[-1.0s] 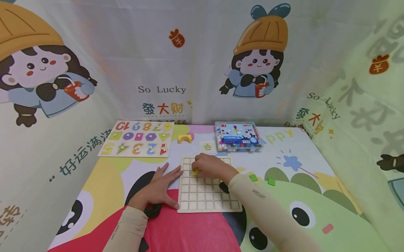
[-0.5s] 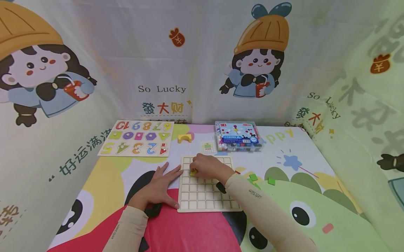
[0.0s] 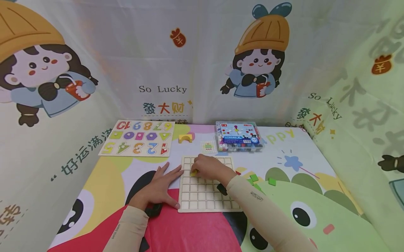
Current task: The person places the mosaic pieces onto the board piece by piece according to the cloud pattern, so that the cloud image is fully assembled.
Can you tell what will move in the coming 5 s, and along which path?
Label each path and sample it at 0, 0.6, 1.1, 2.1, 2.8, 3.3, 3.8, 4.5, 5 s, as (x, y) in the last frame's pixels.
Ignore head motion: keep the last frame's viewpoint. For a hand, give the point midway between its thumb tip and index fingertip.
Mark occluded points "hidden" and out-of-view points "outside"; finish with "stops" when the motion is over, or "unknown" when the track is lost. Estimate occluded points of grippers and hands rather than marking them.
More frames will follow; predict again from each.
yellow quarter-circle mosaic piece: hidden hidden hidden (242, 188) (242, 186) (243, 184) (238, 182) (204, 180) (195, 180)
right hand: (193, 177) (198, 177) (220, 181) (243, 189) (241, 191) (244, 188) (238, 187) (203, 184) (193, 183)

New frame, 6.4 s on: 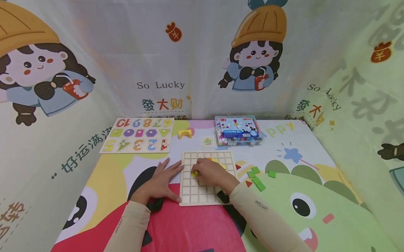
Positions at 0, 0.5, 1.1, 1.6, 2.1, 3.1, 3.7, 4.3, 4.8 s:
green square mosaic piece: (255, 170) (255, 170) (255, 170) (255, 170) (255, 170) (255, 171) (252, 172) (230, 165) (208, 164)
right hand: (193, 177) (193, 177) (219, 176) (245, 169) (257, 169) (256, 172) (253, 174) (229, 168) (205, 168)

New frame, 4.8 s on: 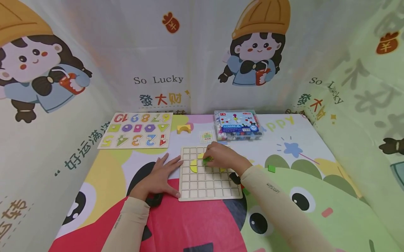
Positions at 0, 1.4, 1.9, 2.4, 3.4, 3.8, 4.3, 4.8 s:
green square mosaic piece: (248, 191) (248, 191) (248, 191) (248, 191) (247, 185) (250, 180) (252, 178) (245, 170)
right hand: (205, 164) (198, 165) (204, 170) (238, 174) (245, 188) (250, 184) (252, 181) (242, 175)

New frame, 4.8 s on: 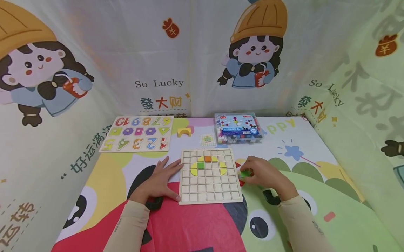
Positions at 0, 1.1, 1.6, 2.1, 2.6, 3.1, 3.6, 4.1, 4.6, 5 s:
green square mosaic piece: (245, 173) (209, 164) stops
green square mosaic piece: (247, 172) (247, 172) (247, 172) (247, 172) (247, 172) (247, 172) (247, 172) (248, 172) (248, 170) (239, 169)
right hand: (242, 178) (206, 168) (206, 169) (206, 170) (209, 170) (230, 172) (248, 176) (248, 176) (248, 173) (239, 172)

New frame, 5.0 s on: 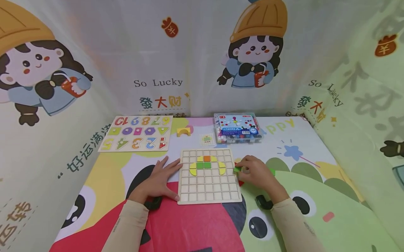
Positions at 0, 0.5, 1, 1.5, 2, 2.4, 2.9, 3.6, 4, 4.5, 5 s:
green square mosaic piece: (238, 169) (221, 164) (215, 165) stops
green square mosaic piece: (258, 175) (258, 175) (258, 175) (258, 175) (258, 175) (258, 175) (258, 175) (258, 175) (260, 175) (259, 173) (252, 169)
right hand: (238, 172) (221, 167) (215, 168) (214, 168) (213, 168) (214, 168) (223, 169) (249, 176) (257, 179) (261, 177) (252, 172)

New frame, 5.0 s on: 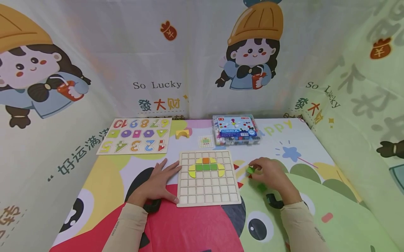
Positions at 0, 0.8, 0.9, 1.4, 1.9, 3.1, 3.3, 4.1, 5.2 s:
green square mosaic piece: (251, 170) (207, 173) (205, 173) (201, 174) stops
green square mosaic piece: (262, 187) (262, 187) (262, 187) (262, 187) (262, 187) hidden hidden (261, 186) (243, 177)
right hand: (251, 173) (206, 176) (204, 177) (199, 178) (198, 178) (235, 176) (245, 174) (261, 189) (243, 180)

